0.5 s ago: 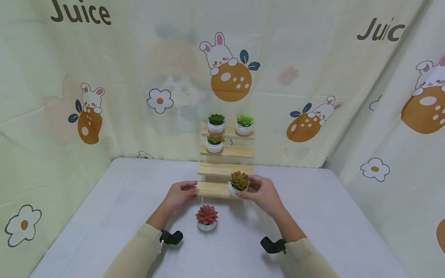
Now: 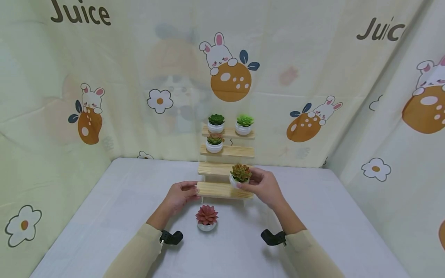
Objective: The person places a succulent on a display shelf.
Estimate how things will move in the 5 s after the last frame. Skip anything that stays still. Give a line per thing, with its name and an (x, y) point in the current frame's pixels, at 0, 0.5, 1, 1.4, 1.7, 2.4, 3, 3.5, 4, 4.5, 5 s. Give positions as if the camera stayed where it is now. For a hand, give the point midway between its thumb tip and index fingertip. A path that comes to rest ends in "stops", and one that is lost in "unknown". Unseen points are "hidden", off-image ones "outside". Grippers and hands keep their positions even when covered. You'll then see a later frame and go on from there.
yellow-green succulent in white pot: (241, 176) (242, 170) (243, 161) (242, 154) (243, 149) (243, 144) stops
right hand: (246, 176) (247, 170) (248, 162) (249, 153) (248, 149) (249, 145) (248, 145) (252, 148) (254, 159) (244, 178) (227, 202)

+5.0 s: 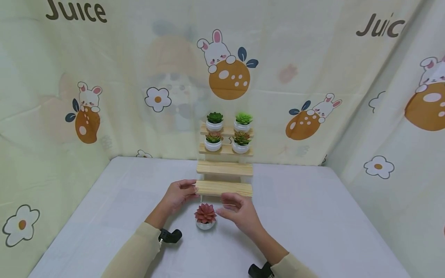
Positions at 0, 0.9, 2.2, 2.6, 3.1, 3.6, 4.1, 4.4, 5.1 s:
red succulent in white pot: (205, 216) (206, 216) (206, 216) (206, 216) (205, 216) (206, 215) (207, 212) (208, 208) (210, 194)
right hand: (227, 201) (215, 210) (211, 213) (211, 214) (211, 215) (212, 214) (213, 211) (214, 207) (216, 192)

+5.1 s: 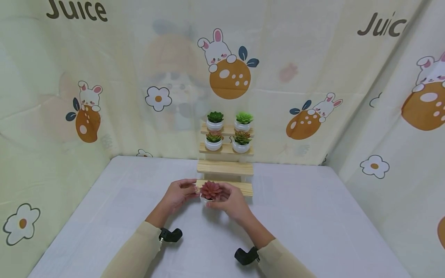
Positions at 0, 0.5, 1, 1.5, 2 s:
red succulent in white pot: (211, 194) (212, 182) (211, 169) (211, 162) (211, 161)
right hand: (216, 192) (217, 181) (219, 168) (218, 162) (218, 161)

